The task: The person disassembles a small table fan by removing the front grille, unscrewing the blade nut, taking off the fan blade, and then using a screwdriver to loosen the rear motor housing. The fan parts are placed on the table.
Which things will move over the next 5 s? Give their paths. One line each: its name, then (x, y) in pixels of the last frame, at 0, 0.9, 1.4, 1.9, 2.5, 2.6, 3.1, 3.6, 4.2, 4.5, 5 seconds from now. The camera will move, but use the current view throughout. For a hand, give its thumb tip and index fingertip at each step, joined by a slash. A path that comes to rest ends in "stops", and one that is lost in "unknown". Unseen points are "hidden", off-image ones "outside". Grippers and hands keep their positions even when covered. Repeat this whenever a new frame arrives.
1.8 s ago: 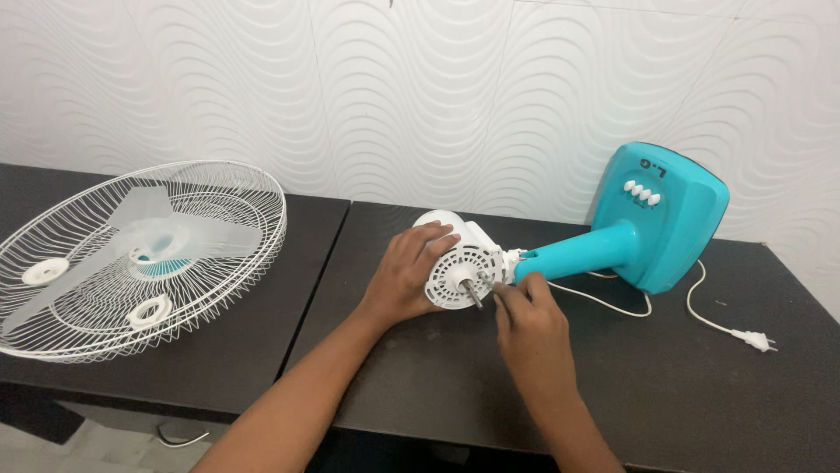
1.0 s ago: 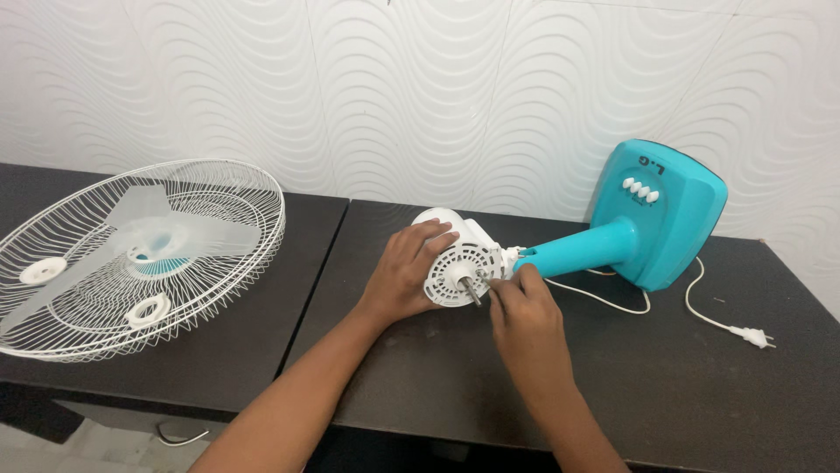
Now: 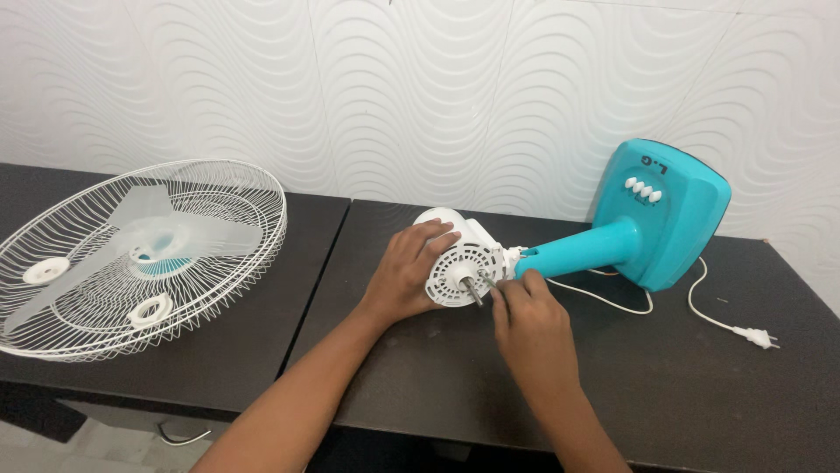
green-handled screwdriver: (495, 285) (494, 283) (494, 284) (501, 290) (499, 291) (493, 284) (494, 282) (496, 286) (514, 300) (500, 285) (490, 279)
right hand: (493, 293)/(500, 289) (496, 297)/(498, 283) (492, 293)/(499, 286) (493, 290)/(504, 286) (492, 295)/(499, 285) (492, 291)/(502, 289) (497, 297)/(498, 282) (499, 297)/(503, 286) (504, 310)/(505, 296) (480, 288)/(489, 272) (481, 279)/(490, 270)

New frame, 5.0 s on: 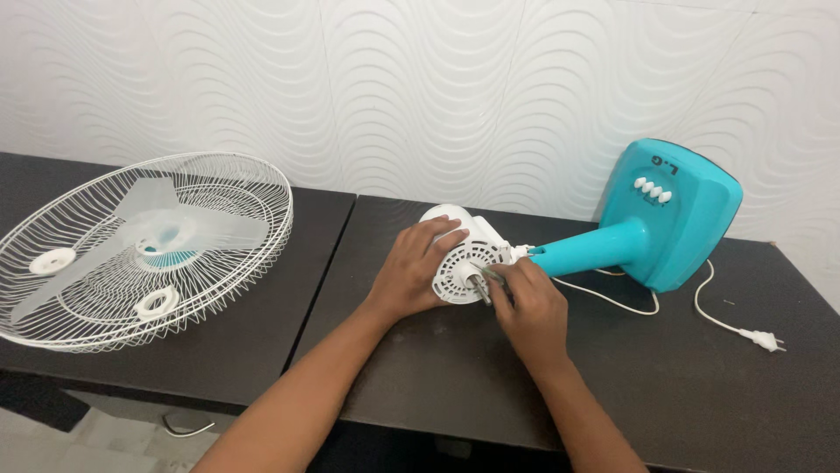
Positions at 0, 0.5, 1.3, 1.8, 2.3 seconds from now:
green-handled screwdriver: (496, 279) (497, 280) (518, 304) (518, 302) (510, 296)
right hand: (488, 279)/(496, 270) (486, 279)/(497, 272) (505, 294)/(511, 285) (504, 295)/(508, 289) (502, 303)/(507, 290)

